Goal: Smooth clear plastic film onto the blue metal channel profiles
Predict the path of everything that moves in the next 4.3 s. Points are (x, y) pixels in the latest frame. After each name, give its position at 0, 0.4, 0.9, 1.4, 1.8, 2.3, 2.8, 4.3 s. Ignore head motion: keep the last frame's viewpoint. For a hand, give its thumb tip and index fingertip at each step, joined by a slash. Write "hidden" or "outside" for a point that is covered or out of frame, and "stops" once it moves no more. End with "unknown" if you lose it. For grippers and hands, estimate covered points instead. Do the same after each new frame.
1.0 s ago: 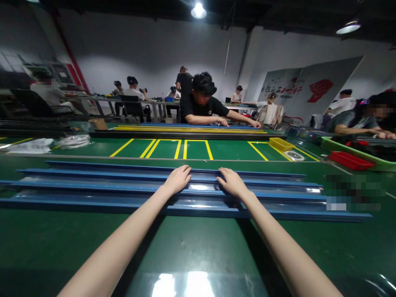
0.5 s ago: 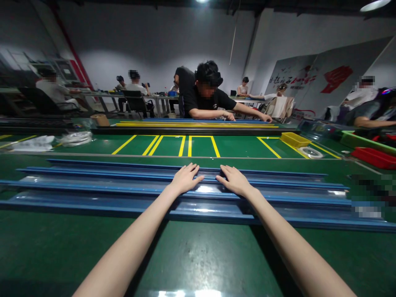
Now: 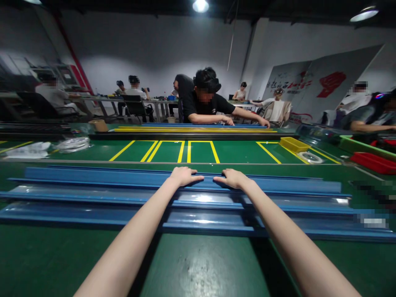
long blue metal channel: (183, 178) (183, 176) (190, 231) outside outside outside outside outside
left hand: (205, 177)/(197, 173) (201, 178)/(194, 167) (189, 201)/(180, 177) (179, 255)/(165, 214) (178, 269)/(167, 225) (181, 273)/(171, 232) (237, 257)/(223, 238) (152, 247)/(156, 228)
right hand: (214, 178)/(223, 178) (213, 177)/(223, 171) (210, 203)/(225, 186) (206, 260)/(223, 223) (206, 273)/(221, 234) (207, 278)/(219, 238) (261, 240)/(259, 238) (288, 239)/(281, 235)

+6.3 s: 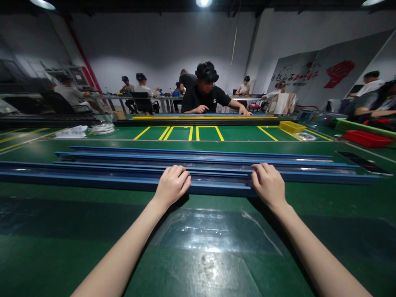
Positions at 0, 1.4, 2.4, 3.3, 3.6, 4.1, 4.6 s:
clear plastic film strip: (192, 229) (194, 225) (189, 194) (182, 179) (180, 179) (175, 181) (172, 179)
left hand: (190, 177)/(189, 177) (192, 226)/(189, 210) (192, 196)/(186, 193) (165, 171)/(161, 161) (166, 173)/(160, 165) (162, 170)/(159, 165) (162, 171)/(156, 169)
right hand: (254, 172)/(251, 170) (237, 227)/(236, 211) (254, 181)/(253, 184) (247, 178)/(246, 174) (248, 177)/(247, 175) (238, 183)/(238, 179) (232, 191)/(234, 175)

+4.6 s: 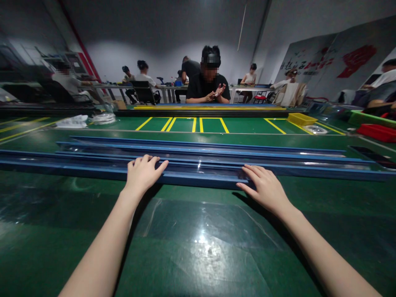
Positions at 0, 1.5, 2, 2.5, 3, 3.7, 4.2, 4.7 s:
clear plastic film strip: (176, 172) (159, 173) (153, 173) (146, 173) (145, 172) (141, 171) stops
right hand: (238, 184)/(241, 169) (237, 183)/(237, 173) (236, 184)/(236, 173) (236, 185)/(236, 173) (235, 186)/(235, 173) (244, 178)/(243, 170) (230, 189)/(228, 173) (240, 180)/(238, 170)

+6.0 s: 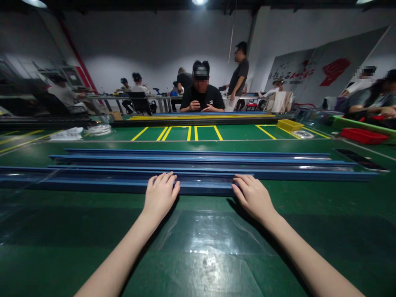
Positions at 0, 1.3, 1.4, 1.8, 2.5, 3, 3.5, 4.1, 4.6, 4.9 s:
clear plastic film strip: (129, 181) (144, 180) (144, 180) (143, 180) stops
left hand: (178, 182)/(178, 178) (231, 195)/(234, 183) (229, 193)/(230, 181) (228, 193)/(228, 183) (227, 192)/(228, 186) (228, 192)/(228, 186) (228, 193)/(228, 186) (228, 193)/(228, 185) (228, 192)/(226, 189) (228, 191)/(226, 190)
right hand: (234, 186)/(233, 182) (255, 173)/(254, 187) (257, 170)/(253, 185) (250, 180)/(253, 186) (250, 181)/(254, 187) (250, 181)/(257, 188) (249, 182)/(257, 189) (249, 183)/(257, 190) (253, 184)/(256, 188) (251, 182)/(254, 188)

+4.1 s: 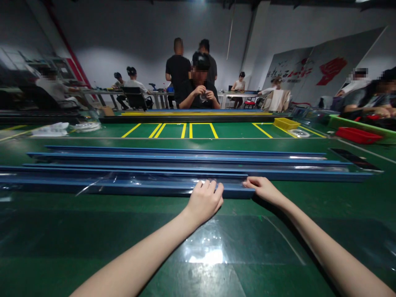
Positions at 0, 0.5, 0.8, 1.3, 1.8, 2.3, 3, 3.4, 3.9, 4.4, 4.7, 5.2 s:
long blue metal channel: (127, 183) (127, 183) (127, 183) (127, 183) (127, 183) (127, 183) (128, 183) (130, 183) (138, 184) (147, 183) (157, 183) (159, 183)
right hand: (243, 183)/(251, 190) (246, 185)/(251, 188) (245, 183)/(248, 189) (246, 183)/(249, 189) (246, 183)/(248, 189) (246, 183)/(248, 189) (232, 193)/(236, 192) (233, 191)/(238, 193) (251, 190)/(257, 192) (267, 190)/(274, 189) (257, 191)/(268, 188) (245, 193)/(244, 185)

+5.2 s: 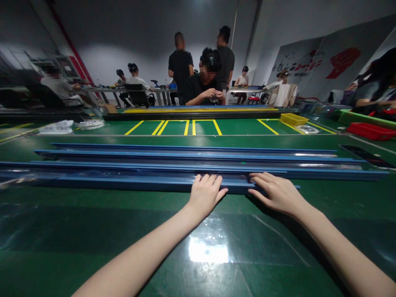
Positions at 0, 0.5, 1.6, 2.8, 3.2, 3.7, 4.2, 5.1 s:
right hand: (251, 191)/(250, 183) (249, 190)/(249, 186) (248, 188)/(252, 189) (247, 188)/(251, 186) (248, 187)/(251, 186) (247, 188)/(251, 186) (246, 188)/(249, 187) (238, 187)/(239, 188)

